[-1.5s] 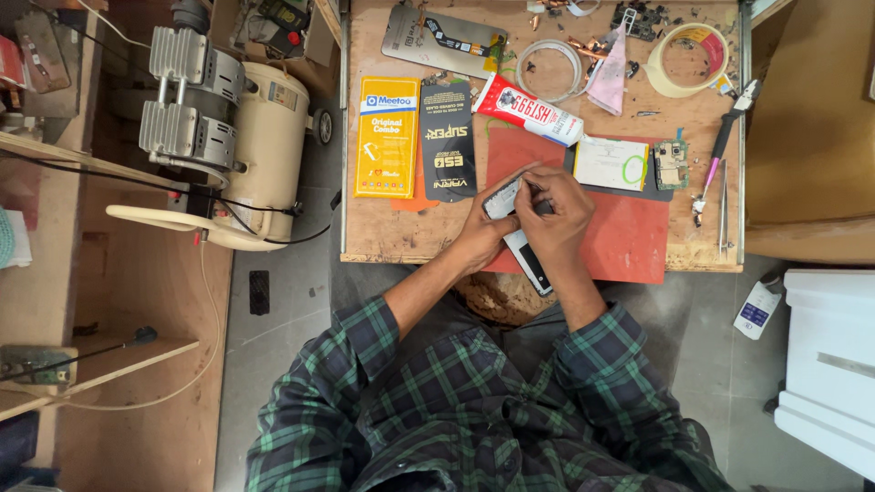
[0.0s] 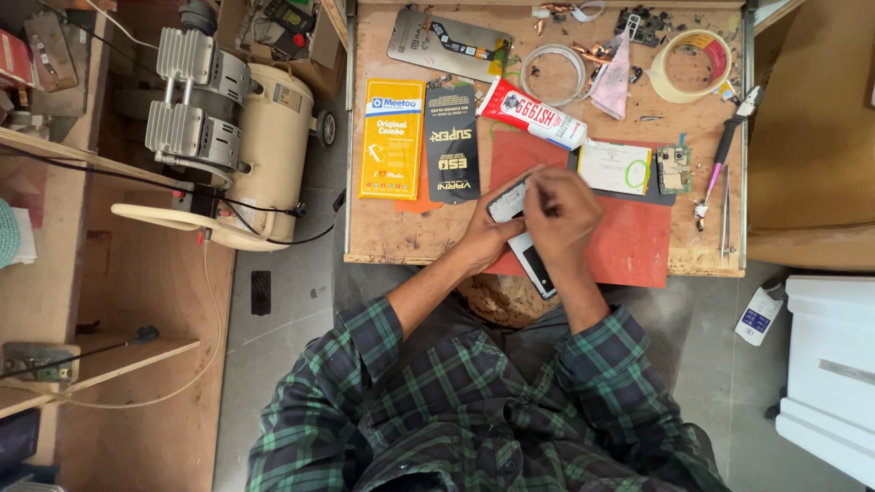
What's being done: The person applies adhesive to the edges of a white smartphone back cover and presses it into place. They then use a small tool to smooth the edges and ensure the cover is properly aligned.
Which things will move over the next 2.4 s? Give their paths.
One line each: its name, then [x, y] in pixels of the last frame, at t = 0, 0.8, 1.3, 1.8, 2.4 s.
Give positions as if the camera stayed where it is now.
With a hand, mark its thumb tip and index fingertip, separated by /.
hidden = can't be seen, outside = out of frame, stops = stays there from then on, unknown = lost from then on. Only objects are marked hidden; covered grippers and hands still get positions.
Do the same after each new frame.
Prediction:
small dark pry tool: [544, 202] [539, 216] [541, 211] [544, 207] [530, 220]
left hand: [528, 228]/[541, 169] [531, 215]/[536, 160] [532, 216]/[532, 159] [473, 178]/[529, 168] [476, 177]/[532, 175]
right hand: [528, 186]/[534, 182] [519, 205]/[523, 198] [492, 228]/[496, 222] [518, 193]/[519, 186] [508, 199]/[512, 190]

